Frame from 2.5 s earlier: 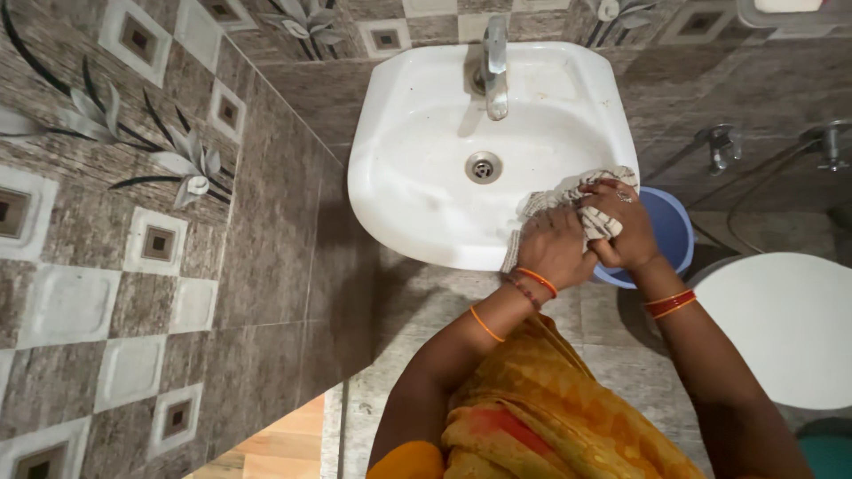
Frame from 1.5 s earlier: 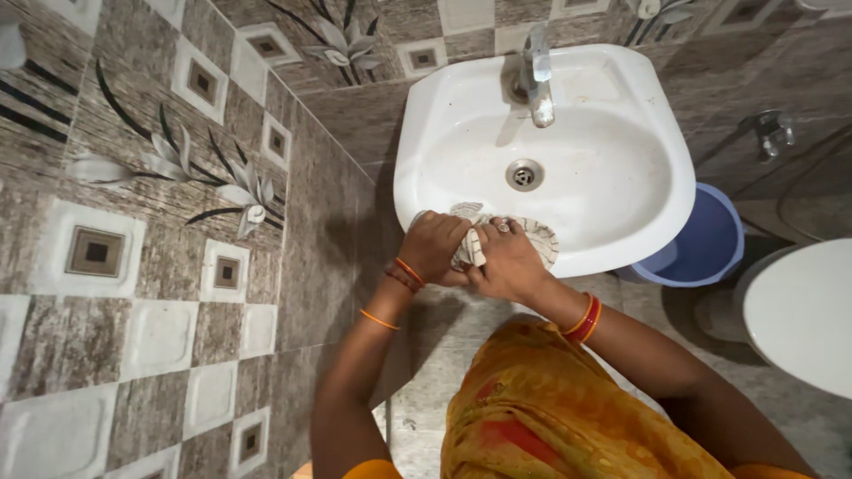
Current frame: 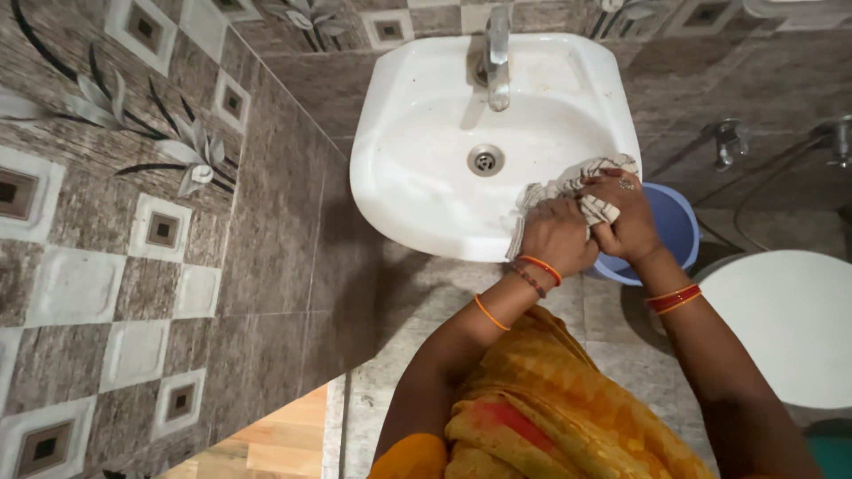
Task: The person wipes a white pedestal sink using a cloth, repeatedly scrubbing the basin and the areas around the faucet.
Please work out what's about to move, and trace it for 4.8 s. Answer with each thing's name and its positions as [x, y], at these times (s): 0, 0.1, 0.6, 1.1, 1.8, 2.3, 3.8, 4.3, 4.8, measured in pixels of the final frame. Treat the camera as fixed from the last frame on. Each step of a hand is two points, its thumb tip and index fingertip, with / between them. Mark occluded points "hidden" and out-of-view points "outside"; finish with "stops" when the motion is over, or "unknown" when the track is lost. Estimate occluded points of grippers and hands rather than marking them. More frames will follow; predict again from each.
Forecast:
white striped cleaning cloth: [578, 197] [575, 199] [496, 239] [437, 218] [504, 231] [569, 207] [447, 223] [529, 223] [573, 189]
left hand: [589, 234]/[571, 212] [583, 234]/[569, 208] [484, 272]/[478, 226] [417, 244]/[413, 205] [514, 259]/[484, 219] [593, 235]/[561, 213] [435, 246]/[427, 216] [537, 257]/[507, 218] [597, 224]/[573, 215]
right hand: [588, 216]/[575, 193] [582, 218]/[572, 197] [485, 275]/[488, 227] [413, 239]/[429, 208] [514, 256]/[506, 220] [587, 199]/[587, 205] [437, 244]/[442, 211] [542, 239]/[532, 214] [586, 202]/[573, 184]

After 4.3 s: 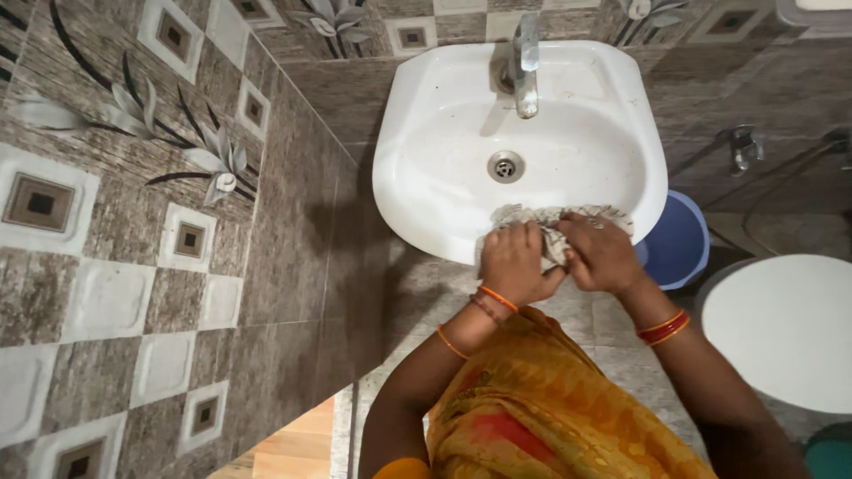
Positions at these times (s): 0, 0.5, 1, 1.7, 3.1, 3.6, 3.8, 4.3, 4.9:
white striped cleaning cloth: [555, 232] [600, 198] [560, 229] [449, 213] [598, 198] [557, 229] [512, 228] [466, 209] [513, 227]
left hand: [563, 265]/[533, 226] [623, 232]/[597, 223] [558, 267]/[539, 225] [434, 238]/[429, 208] [620, 235]/[596, 217] [549, 265]/[533, 238] [494, 264]/[484, 233] [449, 240]/[446, 209] [521, 253]/[497, 219]
right hand: [568, 248]/[558, 223] [614, 211]/[600, 192] [558, 248]/[556, 223] [433, 222]/[444, 210] [613, 216]/[602, 198] [550, 247]/[552, 224] [498, 247]/[502, 225] [454, 222]/[465, 219] [522, 242]/[517, 225]

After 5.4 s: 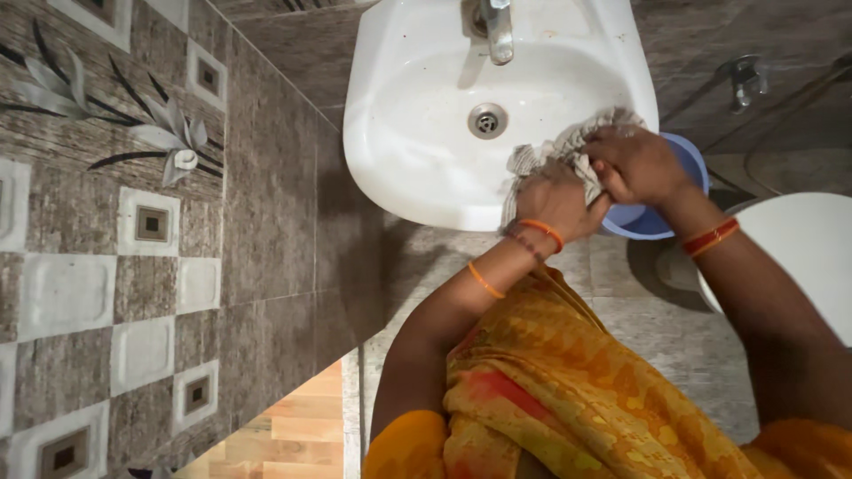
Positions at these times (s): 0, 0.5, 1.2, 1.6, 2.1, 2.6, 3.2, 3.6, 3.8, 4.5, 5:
white striped cleaning cloth: [572, 158] [569, 161] [444, 175] [439, 168] [483, 194] [578, 175] [587, 170] [560, 189] [530, 201] [472, 198] [581, 183]
left hand: [608, 196]/[557, 174] [582, 207]/[554, 194] [427, 216]/[416, 180] [424, 201]/[413, 173] [489, 228]/[466, 187] [583, 225]/[559, 181] [589, 218]/[573, 181] [541, 233]/[545, 186] [498, 237]/[506, 199] [456, 234]/[455, 189] [578, 225]/[571, 189]
right hand: [591, 162]/[580, 148] [572, 180]/[567, 163] [423, 196]/[437, 177] [420, 187]/[437, 183] [492, 230]/[486, 192] [603, 219]/[587, 175] [617, 211]/[581, 165] [567, 240]/[557, 184] [526, 250]/[522, 194] [475, 245]/[470, 195] [599, 231]/[586, 180]

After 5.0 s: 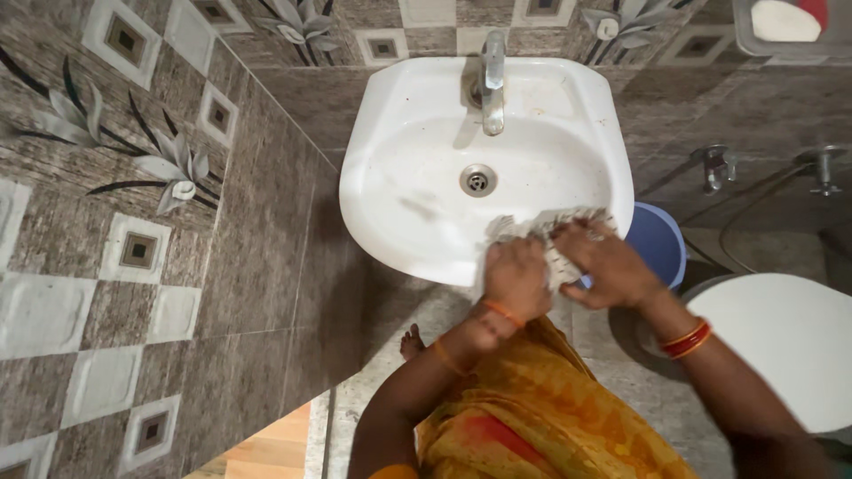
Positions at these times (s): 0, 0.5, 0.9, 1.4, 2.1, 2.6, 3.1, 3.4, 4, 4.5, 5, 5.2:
white striped cleaning cloth: [550, 241] [559, 235] [469, 243] [406, 218] [463, 252] [578, 218] [563, 230] [486, 250] [450, 252] [556, 241] [573, 227] [558, 249]
left hand: [545, 281]/[539, 246] [537, 287]/[544, 250] [436, 251]/[434, 243] [392, 202]/[382, 200] [458, 257]/[437, 256] [593, 243]/[563, 223] [569, 256]/[560, 229] [466, 272]/[471, 253] [431, 256]/[428, 241] [562, 258]/[544, 241] [584, 255]/[568, 238] [556, 284]/[545, 245]
right hand: [565, 288]/[555, 239] [561, 287]/[561, 234] [455, 288]/[458, 238] [373, 242]/[393, 218] [460, 289]/[456, 248] [583, 267]/[574, 226] [554, 269]/[553, 228] [462, 294]/[470, 247] [443, 283]/[438, 243] [549, 279]/[551, 240] [569, 263]/[570, 230] [547, 297]/[551, 242]

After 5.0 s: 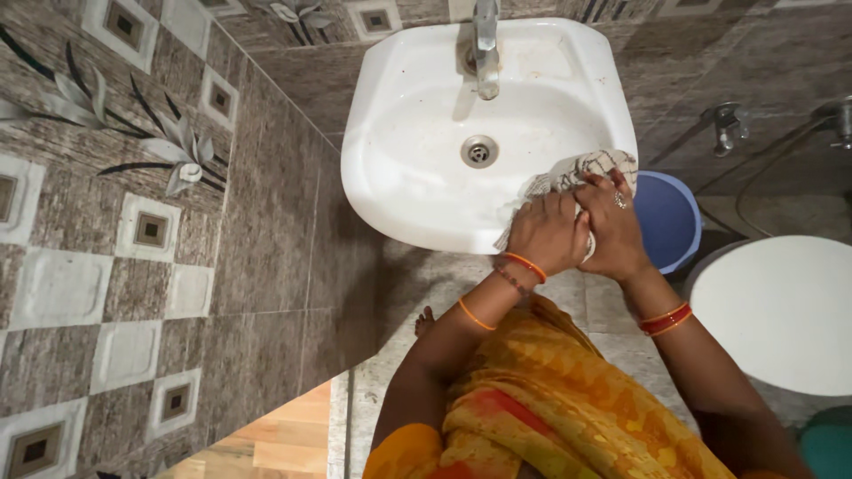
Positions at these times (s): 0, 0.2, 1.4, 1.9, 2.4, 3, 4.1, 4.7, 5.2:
white striped cleaning cloth: [574, 190] [558, 213] [492, 222] [604, 181] [564, 198] [434, 208] [552, 202] [583, 186] [511, 217]
left hand: [586, 219]/[569, 203] [557, 248]/[545, 210] [488, 253]/[471, 212] [612, 240]/[592, 190] [563, 246]/[542, 207] [409, 233]/[398, 194] [562, 235]/[530, 218] [593, 223]/[569, 201] [491, 254]/[480, 223]
right hand: [571, 227]/[571, 194] [549, 263]/[551, 206] [488, 268]/[484, 217] [598, 253]/[601, 185] [543, 253]/[544, 201] [400, 249]/[411, 190] [551, 249]/[543, 203] [571, 233]/[573, 189] [480, 263]/[490, 211]

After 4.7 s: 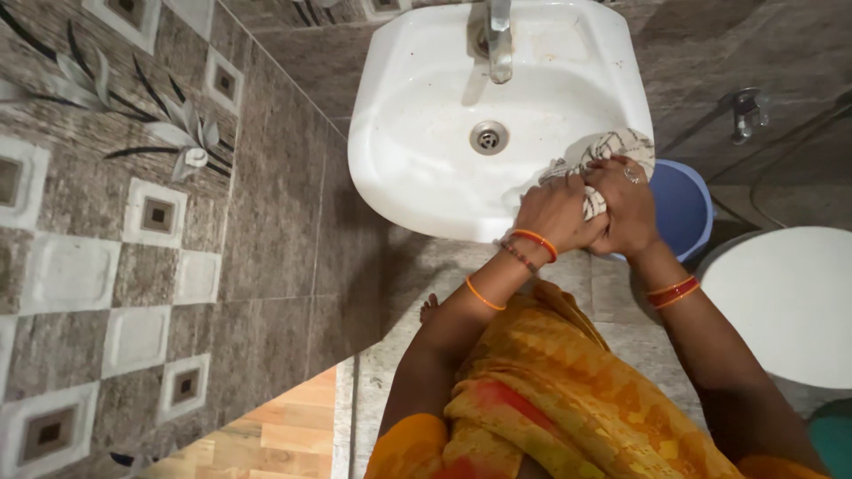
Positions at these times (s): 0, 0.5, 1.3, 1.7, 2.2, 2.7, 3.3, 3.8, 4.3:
white striped cleaning cloth: [591, 174] [517, 206] [477, 203] [585, 179] [568, 179] [451, 194] [453, 199] [564, 196] [598, 178]
left hand: [600, 212]/[576, 190] [496, 243]/[485, 212] [468, 228]/[443, 211] [598, 221]/[574, 199] [559, 222]/[542, 199] [423, 222]/[415, 189] [444, 229]/[421, 202] [566, 236]/[534, 215] [603, 223]/[585, 198]
right hand: [578, 222]/[581, 177] [485, 252]/[495, 200] [466, 245]/[461, 199] [578, 232]/[572, 181] [549, 234]/[549, 185] [421, 240]/[431, 190] [432, 236]/[444, 205] [554, 243]/[549, 200] [588, 237]/[585, 185]

